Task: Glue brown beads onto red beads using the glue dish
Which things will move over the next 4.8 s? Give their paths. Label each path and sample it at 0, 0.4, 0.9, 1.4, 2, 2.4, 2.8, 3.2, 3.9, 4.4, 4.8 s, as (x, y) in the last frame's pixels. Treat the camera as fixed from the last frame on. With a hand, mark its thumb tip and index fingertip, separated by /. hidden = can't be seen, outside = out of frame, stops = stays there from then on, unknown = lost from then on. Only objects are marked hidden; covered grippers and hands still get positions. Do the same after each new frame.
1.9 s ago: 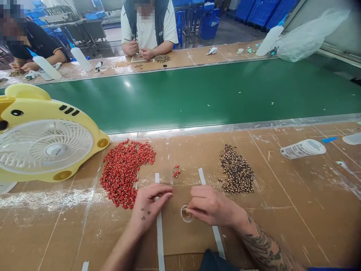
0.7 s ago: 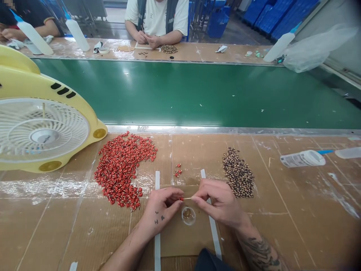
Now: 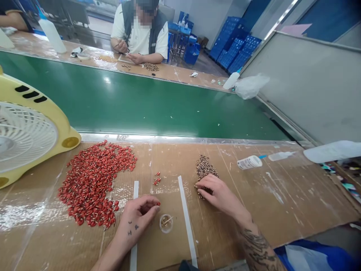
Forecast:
brown bead: hidden hidden (183, 191) (168, 192) (157, 201) (157, 201) (158, 202) (157, 201) hidden hidden hidden
left hand: (157, 207)/(158, 208) (157, 208)/(158, 207) (157, 207)/(159, 207) (157, 207)/(159, 206) (154, 205)/(157, 205) (154, 205)/(158, 205) (155, 206)/(157, 208) (155, 204)/(156, 208) (140, 181)/(145, 180) (130, 177)/(134, 181) (141, 190)/(141, 190)
right hand: (201, 188)/(197, 187) (197, 186)/(196, 190) (185, 191)/(185, 192) (169, 193)/(167, 193) (158, 201)/(157, 204) (160, 202)/(155, 205) (159, 202)/(159, 205) (158, 201)/(159, 205) (176, 221)/(174, 217) (174, 224)/(173, 224) (170, 219)/(170, 222)

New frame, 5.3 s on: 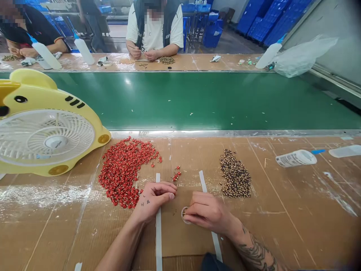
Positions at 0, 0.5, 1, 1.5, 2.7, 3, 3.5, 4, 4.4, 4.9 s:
wooden toothpick: (186, 214) (188, 212) (193, 205) (186, 197) (187, 213) stops
right hand: (186, 216)/(188, 217) (189, 215)/(193, 219) (199, 203)/(201, 208) (192, 196)/(194, 201) (222, 183)/(220, 187) (220, 182)/(217, 183) (183, 191)/(184, 192) (177, 194)/(175, 194) stops

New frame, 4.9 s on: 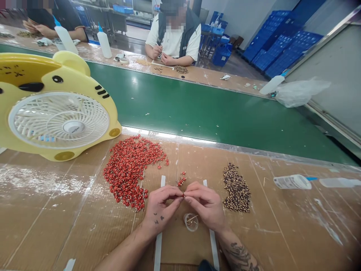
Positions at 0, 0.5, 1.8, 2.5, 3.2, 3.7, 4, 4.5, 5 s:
wooden toothpick: (192, 218) (192, 218) (194, 219) (192, 219) (191, 219) (195, 206) (193, 204) (194, 223) (192, 220)
left hand: (180, 197)/(185, 197) (180, 198)/(184, 200) (160, 167)/(162, 171) (184, 199)/(181, 196) (183, 204)/(182, 201) (185, 207)/(185, 206) (184, 208)/(184, 207) (184, 206)/(183, 203) (185, 205)/(182, 202)
right hand: (186, 197)/(183, 197) (185, 197)/(183, 200) (198, 218)/(198, 222) (194, 215)/(194, 215) (194, 219)/(198, 225) (206, 205)/(206, 210) (201, 203)/(201, 209) (204, 218)/(206, 216) (229, 202)/(227, 207)

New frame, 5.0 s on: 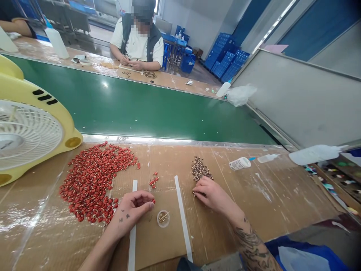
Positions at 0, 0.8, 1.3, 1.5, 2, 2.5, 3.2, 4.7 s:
red bead: (154, 202) (153, 199) (153, 198) (152, 199) (153, 198) (152, 189) hidden hidden
brown bead: hidden (169, 196) (155, 199) (154, 198) (155, 198) (155, 188) hidden hidden
left hand: (155, 204)/(153, 202) (154, 202)/(153, 199) (153, 200)/(156, 200) (153, 199)/(156, 199) (151, 199)/(155, 199) (148, 193)/(153, 191) (139, 169)/(142, 172) (151, 201)/(151, 196)
right hand: (196, 191)/(195, 196) (171, 197)/(172, 198) (154, 200)/(156, 201) (155, 200)/(154, 202) (154, 198)/(154, 201) (159, 189)/(157, 189) (171, 211)/(170, 211) (166, 215)/(169, 219)

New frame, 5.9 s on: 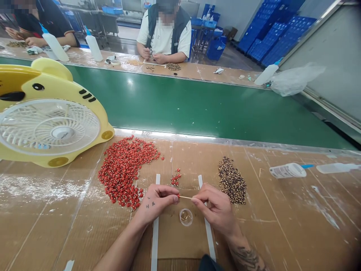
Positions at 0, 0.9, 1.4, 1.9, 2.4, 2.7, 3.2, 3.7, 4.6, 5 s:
wooden toothpick: (187, 198) (185, 214) stops
red bead: (178, 196) (178, 195) (177, 194) (176, 191) (175, 192) (176, 192) (175, 192) (172, 185) stops
brown bead: hidden hidden hidden (180, 191) (178, 192) (178, 192) (178, 192) (175, 190) (171, 186) (171, 186)
left hand: (179, 198)/(180, 196) (179, 196)/(178, 194) (177, 196)/(178, 193) (175, 195)/(175, 192) (174, 193)/(175, 193) (174, 194)/(177, 195) (174, 195)/(176, 196) (171, 188)/(175, 189) (164, 160)/(170, 162) (162, 165)/(166, 169)
right hand: (194, 199)/(195, 204) (228, 186)/(223, 186) (218, 188)/(218, 192) (181, 192)/(180, 193) (179, 194)/(177, 195) (181, 194)/(178, 195) (180, 194)/(176, 195) (185, 189)/(181, 186) (192, 214)/(190, 211) (190, 213)/(187, 210)

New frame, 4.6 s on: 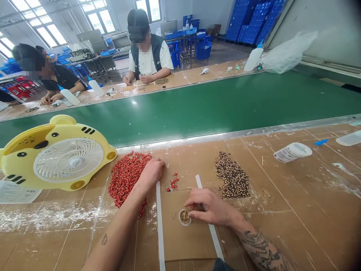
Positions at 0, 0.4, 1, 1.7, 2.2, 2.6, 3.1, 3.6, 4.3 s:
wooden toothpick: (185, 215) (185, 215) (184, 215) (186, 202) (183, 200) (186, 216) stops
red bead: hidden hidden (164, 188) (176, 201) (176, 201) (176, 200) (174, 200) (174, 199) (171, 196)
brown bead: hidden hidden hidden hidden hidden hidden hidden (206, 186) (173, 196)
left hand: (160, 168)/(166, 168) (159, 173)/(164, 176) (165, 191)/(164, 187) (176, 203)/(177, 201) (177, 204)/(178, 202) (176, 202)/(176, 200) (175, 200)/(175, 199) (174, 201)/(174, 199) (172, 199)/(173, 196)
right hand: (188, 213)/(186, 211) (187, 213)/(185, 211) (184, 215)/(189, 219) (191, 199)/(193, 204) (186, 197)/(189, 203) (187, 209)/(196, 212) (222, 190)/(220, 192) (207, 188)/(203, 188) (174, 197)/(171, 195)

